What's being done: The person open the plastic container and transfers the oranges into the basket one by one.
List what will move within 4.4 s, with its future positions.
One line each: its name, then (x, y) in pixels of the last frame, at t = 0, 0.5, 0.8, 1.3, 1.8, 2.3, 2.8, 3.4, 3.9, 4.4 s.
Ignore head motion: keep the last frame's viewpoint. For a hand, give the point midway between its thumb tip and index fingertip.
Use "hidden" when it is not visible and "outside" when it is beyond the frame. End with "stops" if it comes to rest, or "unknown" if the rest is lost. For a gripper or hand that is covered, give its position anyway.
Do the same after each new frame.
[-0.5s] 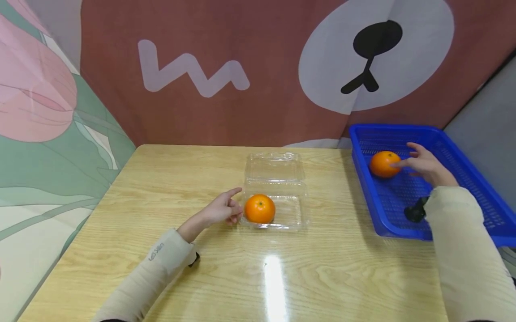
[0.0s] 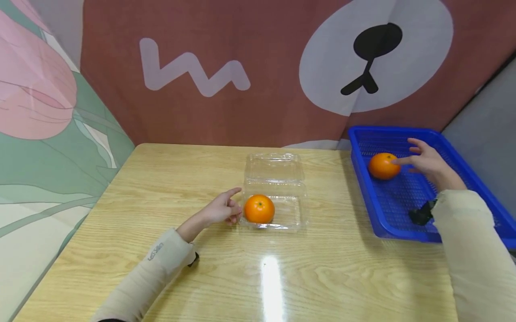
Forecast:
right hand: (403, 149) (408, 146) (410, 140) (412, 140) (410, 141) (404, 146) (394, 148) (378, 153) (363, 159) (351, 167)

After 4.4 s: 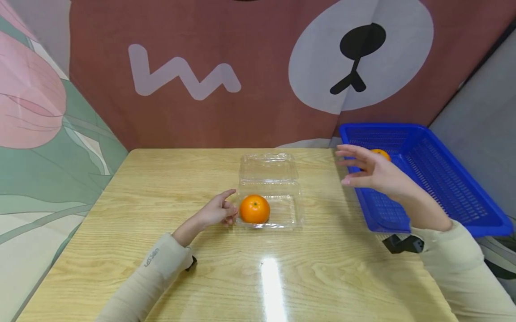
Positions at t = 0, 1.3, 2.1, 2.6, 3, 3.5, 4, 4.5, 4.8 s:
right hand: (341, 164) (307, 181) (286, 188) (279, 193) (274, 197) (269, 201) (262, 204) (258, 207) (256, 206)

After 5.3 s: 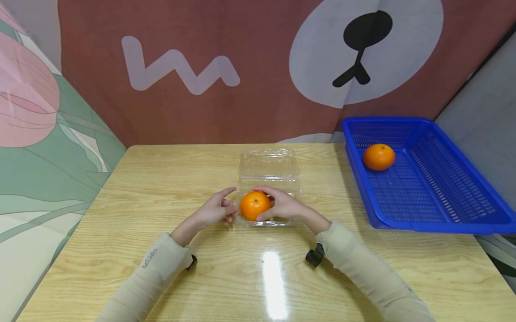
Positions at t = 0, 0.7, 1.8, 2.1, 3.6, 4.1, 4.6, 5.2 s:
orange: (256, 206) (262, 202) (275, 186) (279, 184) (316, 159) (331, 151) (346, 145) (361, 136)
right hand: (256, 204) (263, 199) (276, 183) (279, 181) (318, 154) (335, 144) (350, 138) (365, 128)

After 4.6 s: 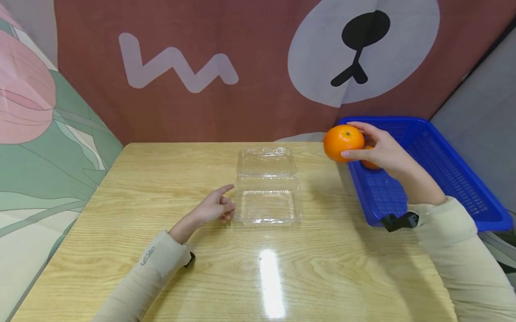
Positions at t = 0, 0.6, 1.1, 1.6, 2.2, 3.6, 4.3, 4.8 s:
orange: (343, 144) (358, 136) (373, 134) (390, 133) (406, 137) (412, 148) (414, 153) (414, 156)
right hand: (347, 137) (362, 128) (375, 127) (395, 127) (411, 130) (418, 140) (421, 146) (420, 150)

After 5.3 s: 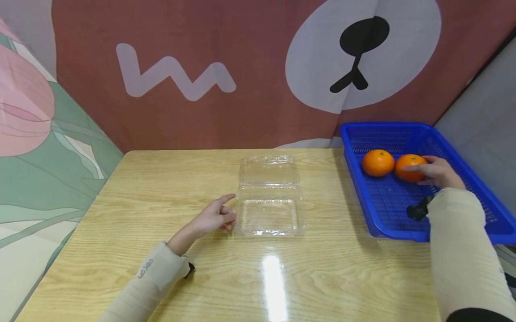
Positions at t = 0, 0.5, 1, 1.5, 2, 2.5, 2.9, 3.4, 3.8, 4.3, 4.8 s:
right hand: (418, 162) (419, 163) (424, 163) (429, 160) (433, 159) (435, 152) (434, 147) (434, 145) (424, 146) (412, 145) (389, 147)

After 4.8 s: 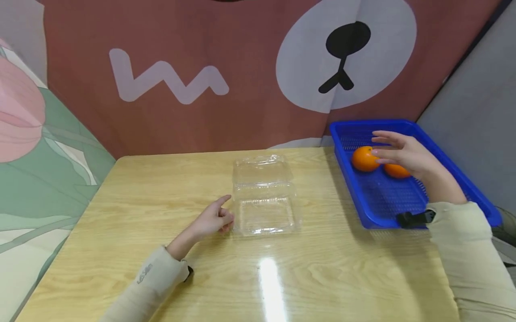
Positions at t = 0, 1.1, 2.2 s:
right hand: (376, 142) (342, 151) (312, 181)

